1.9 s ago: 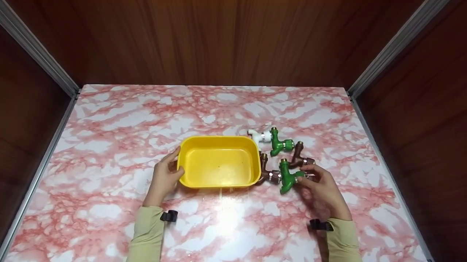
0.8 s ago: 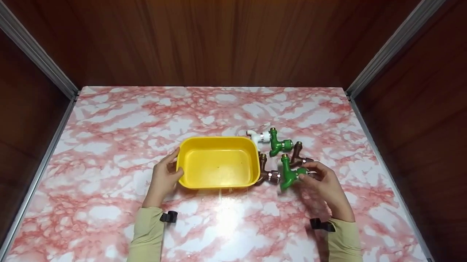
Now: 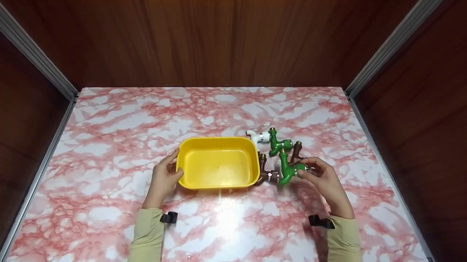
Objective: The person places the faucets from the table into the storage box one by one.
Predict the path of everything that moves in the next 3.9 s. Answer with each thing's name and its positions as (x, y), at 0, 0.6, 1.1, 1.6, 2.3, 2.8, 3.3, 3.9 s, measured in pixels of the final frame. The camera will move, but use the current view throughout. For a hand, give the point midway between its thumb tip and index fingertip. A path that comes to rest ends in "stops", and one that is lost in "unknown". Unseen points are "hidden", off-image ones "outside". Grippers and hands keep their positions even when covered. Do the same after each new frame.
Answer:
green faucet: (288, 170) (284, 168) (277, 168) (272, 169) (266, 168) (261, 168) (255, 167) (250, 167)
right hand: (303, 165) (298, 163) (291, 163) (287, 163) (281, 162) (275, 162) (270, 161) (265, 162)

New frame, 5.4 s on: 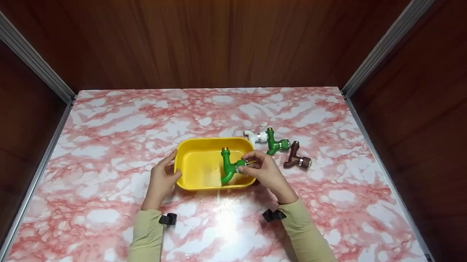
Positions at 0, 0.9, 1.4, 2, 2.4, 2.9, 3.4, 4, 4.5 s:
green faucet: (231, 167) (222, 168) (217, 168) (211, 167) (207, 169) (202, 169) (199, 171) stops
right hand: (244, 162) (236, 162) (231, 162) (224, 162) (221, 164) (215, 164) (212, 166) (210, 168) (209, 169)

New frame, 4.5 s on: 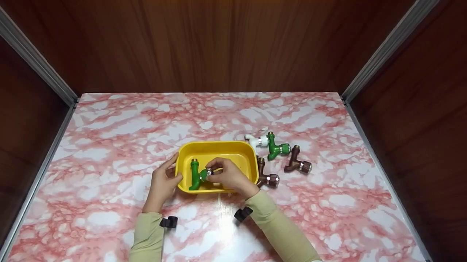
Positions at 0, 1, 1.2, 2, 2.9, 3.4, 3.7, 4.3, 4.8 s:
right hand: (210, 172) (209, 170) (210, 167) (213, 163) (217, 163) (223, 161) (225, 160) (229, 162) (234, 160)

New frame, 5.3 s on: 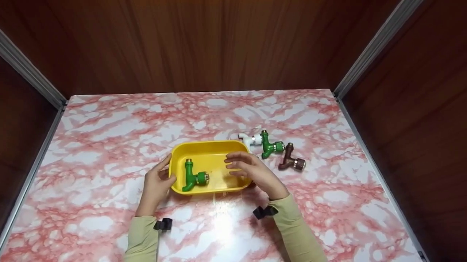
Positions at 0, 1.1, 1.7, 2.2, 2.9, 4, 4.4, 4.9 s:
right hand: (234, 158) (248, 155) (256, 153) (264, 152) (276, 153) (294, 152) (302, 152) (309, 152)

